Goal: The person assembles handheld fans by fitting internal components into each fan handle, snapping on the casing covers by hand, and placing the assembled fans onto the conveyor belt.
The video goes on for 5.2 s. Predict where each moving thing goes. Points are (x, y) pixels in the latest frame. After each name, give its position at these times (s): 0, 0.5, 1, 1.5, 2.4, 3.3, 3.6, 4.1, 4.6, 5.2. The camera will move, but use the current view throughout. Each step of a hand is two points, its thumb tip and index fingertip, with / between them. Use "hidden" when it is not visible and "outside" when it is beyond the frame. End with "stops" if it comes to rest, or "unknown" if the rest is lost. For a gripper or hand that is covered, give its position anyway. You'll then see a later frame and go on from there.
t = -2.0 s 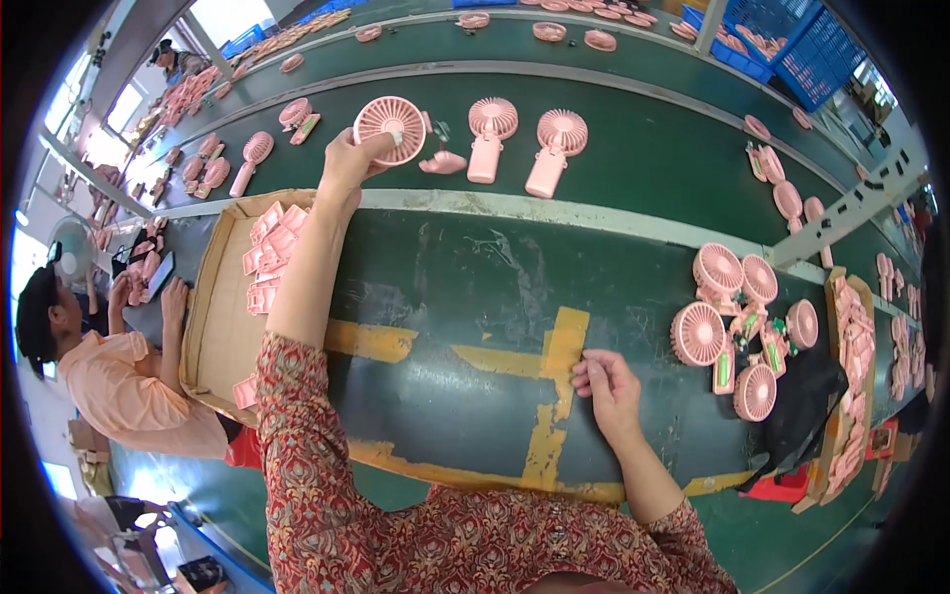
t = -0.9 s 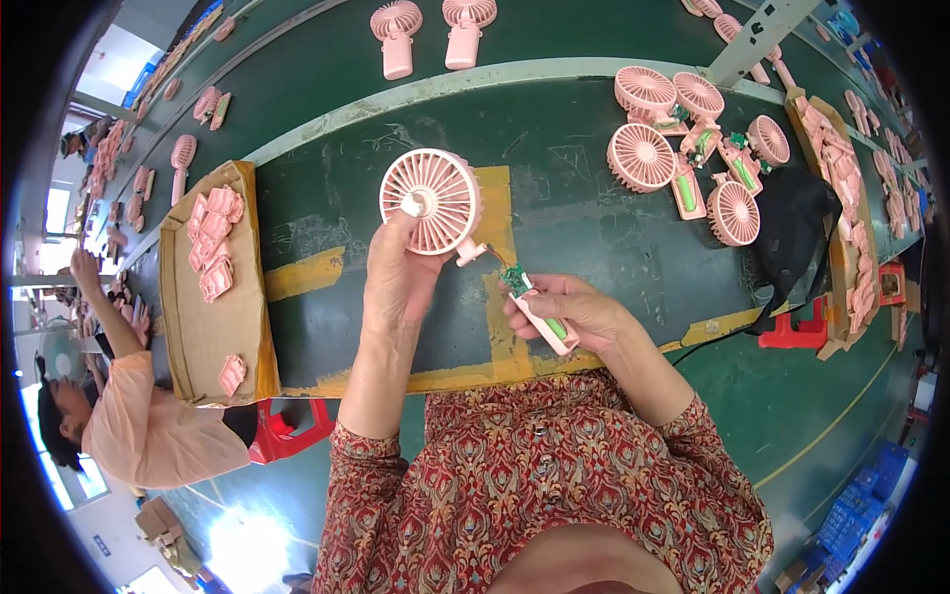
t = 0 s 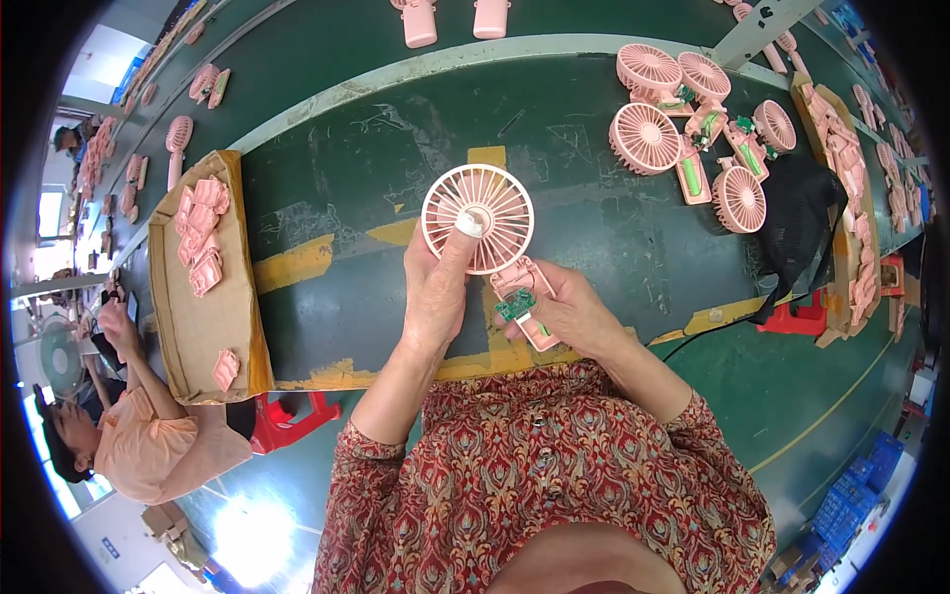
pink handheld fan: (497, 252) (514, 227) (508, 231) (506, 232) (505, 233) (502, 235) (506, 230) (522, 227) (506, 222) (509, 223)
left hand: (467, 219)/(470, 197) (490, 261)/(479, 219) (500, 269)/(498, 255) (493, 274)/(491, 265) (496, 274)/(501, 254) (502, 295)/(518, 258) (491, 269)/(494, 233) (236, 267)/(230, 252) (183, 258)/(170, 251) (429, 290)/(413, 241)
right hand: (513, 292)/(494, 284) (530, 250)/(508, 256) (536, 241)/(511, 250) (537, 237)/(510, 246) (533, 246)/(506, 254) (523, 272)/(506, 260) (525, 243)/(504, 256) (543, 246)/(521, 251) (526, 242)/(504, 245) (525, 244)/(500, 247)

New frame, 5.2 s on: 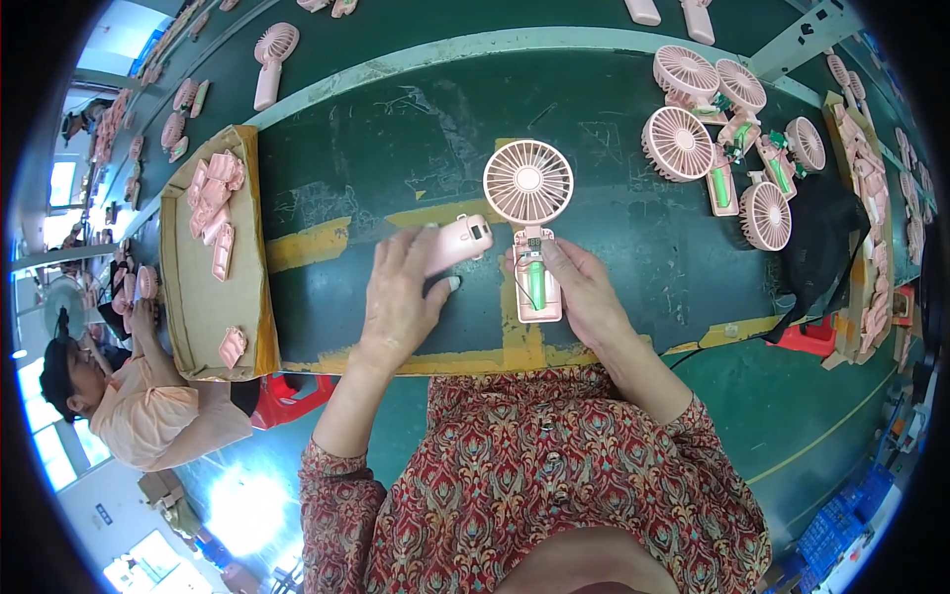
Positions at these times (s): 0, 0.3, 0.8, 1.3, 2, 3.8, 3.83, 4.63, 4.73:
pink handheld fan: (531, 218) (535, 216) (537, 214) (529, 218) (525, 229) (570, 221) (568, 216) outside outside
pink handle cover: (453, 244) (490, 261) (546, 267) (550, 269) (536, 279) (532, 283) (533, 275) (335, 32) (323, 20)
left hand: (444, 281)/(431, 230) (482, 297)/(452, 267) (521, 313)/(486, 253) (530, 316)/(494, 260) (529, 326)/(499, 270) (549, 306)/(532, 281) (547, 301)/(535, 283) (341, 54)/(322, 37) (397, 21)/(377, 6)
right hand: (546, 242)/(520, 242) (544, 242)/(519, 241) (545, 245)/(519, 236) (536, 264)/(514, 240) (540, 290)/(512, 246) (548, 263)/(540, 235) (547, 258)/(538, 230) (516, 207)/(511, 198) (518, 209)/(513, 199)

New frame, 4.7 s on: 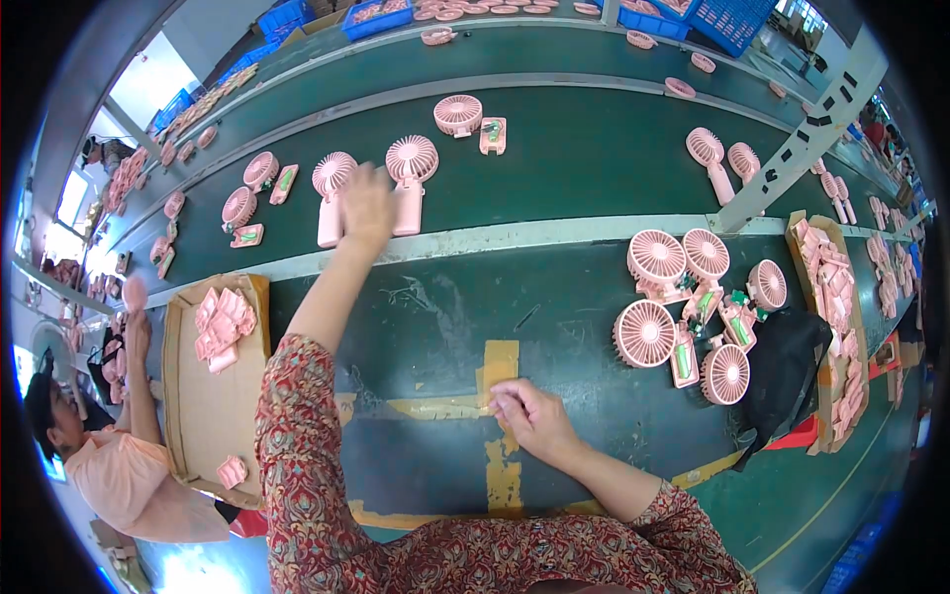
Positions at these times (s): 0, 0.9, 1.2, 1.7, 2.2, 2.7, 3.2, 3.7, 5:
pink handheld fan: (468, 122) (496, 282) (487, 395) (474, 403) (480, 410) (492, 421) (499, 421) (507, 401) (503, 396)
left hand: (411, 193)/(395, 174) (500, 326)/(499, 306) (497, 466)/(499, 428) (454, 423)/(427, 381) (458, 458)/(449, 387) (495, 450)/(453, 383) (496, 443)/(465, 387) (514, 457)/(513, 446) (493, 447)/(493, 442)
right hand: (509, 398)/(505, 388) (548, 379)/(543, 368) (525, 437)/(516, 417) (529, 459)/(529, 444) (525, 456)/(500, 461) (502, 483)/(492, 477) (510, 474)/(501, 467) (516, 440)/(504, 441) (539, 420)/(510, 430)

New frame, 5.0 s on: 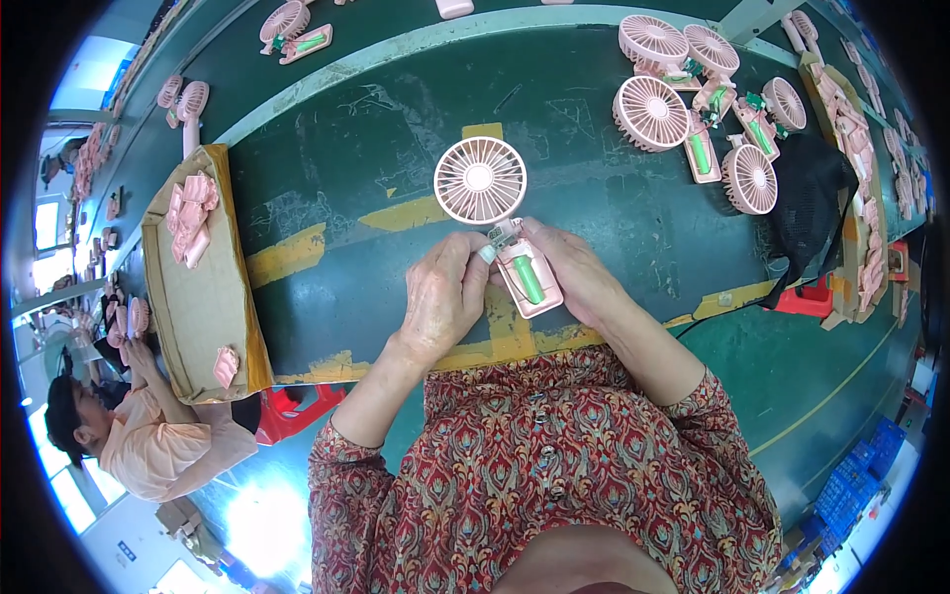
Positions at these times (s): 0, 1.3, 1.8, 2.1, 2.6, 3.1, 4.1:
pink handheld fan: (496, 215) (494, 221) (494, 218) (496, 218) (494, 220) (492, 210) (511, 202)
left hand: (482, 254)/(481, 248) (489, 261)/(488, 248) (489, 267)/(488, 250) (495, 272)/(500, 239) (491, 279)/(515, 247) (490, 254)/(506, 213) (177, 217)/(167, 201)
right hand: (533, 214)/(501, 235) (516, 256)/(498, 250) (514, 256)/(498, 248) (513, 262)/(497, 248) (513, 262)/(496, 245) (512, 242)/(495, 241) (527, 222)/(504, 226)

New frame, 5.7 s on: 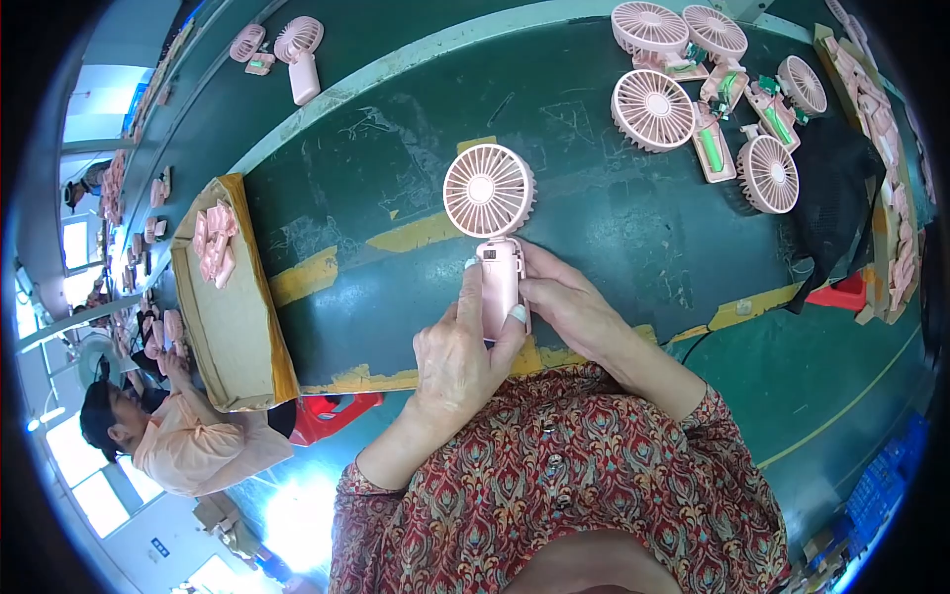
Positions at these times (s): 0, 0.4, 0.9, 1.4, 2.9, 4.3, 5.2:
pink handheld fan: (493, 227) (489, 234) (485, 240) (505, 234) (251, 93) (252, 76) (252, 76)
pink handheld fan: (251, 48) (251, 48) (251, 48) (251, 48) (251, 48) (472, 183) (497, 262)
pink handle cover: (500, 288) (500, 291) (500, 295) (505, 296) (252, 108) (258, 101) (258, 101)
left hand: (513, 319)/(468, 264) (521, 322)/(474, 274) (523, 326)/(478, 271) (529, 309)/(507, 288) (262, 117)/(245, 113) (498, 271)/(505, 237) (430, 268)/(422, 205)
right hand: (520, 285)/(496, 242) (522, 303)/(493, 240) (511, 288)/(500, 244) (528, 269)/(513, 240) (431, 532)/outside (526, 216)/(505, 221) (555, 294)/(569, 301)

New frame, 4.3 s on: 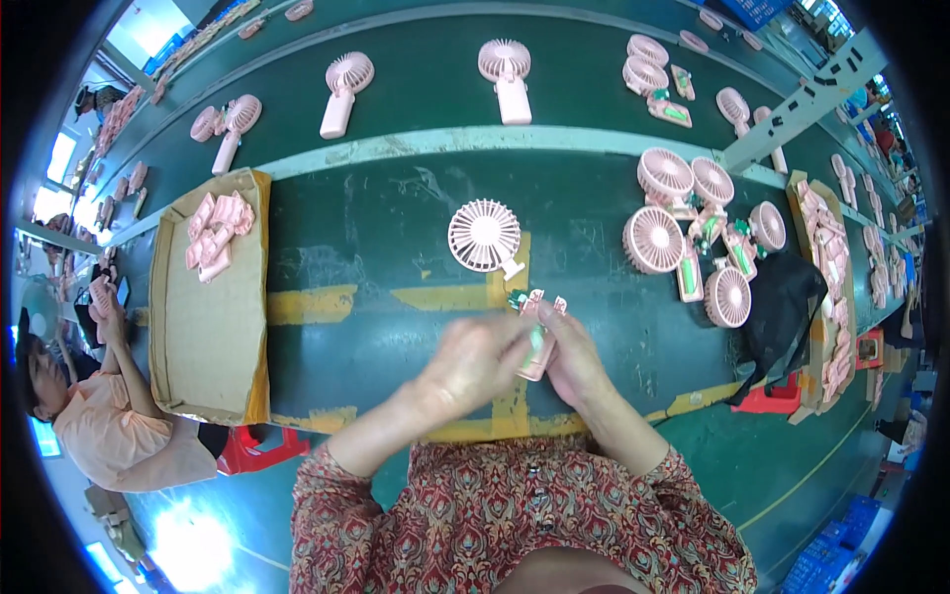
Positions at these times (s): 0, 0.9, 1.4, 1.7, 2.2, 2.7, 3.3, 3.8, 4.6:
pink handheld fan: (503, 267) (515, 350) (527, 355) (526, 350) (530, 319) stops
left hand: (520, 345)/(531, 318) (480, 329)/(475, 275) (509, 320)/(497, 271) (511, 317)/(499, 269) (529, 349)/(529, 342) (517, 358)/(519, 344) (508, 354)/(507, 348) (506, 353)/(506, 347) (510, 368)/(528, 337)
right hand: (548, 305)/(525, 305) (556, 372)/(558, 381) (539, 388)/(524, 380) (541, 390)/(525, 379) (535, 336)/(518, 348) (557, 327)/(528, 341) (547, 330)/(521, 335) (545, 332)/(519, 339) (531, 359)/(517, 344)

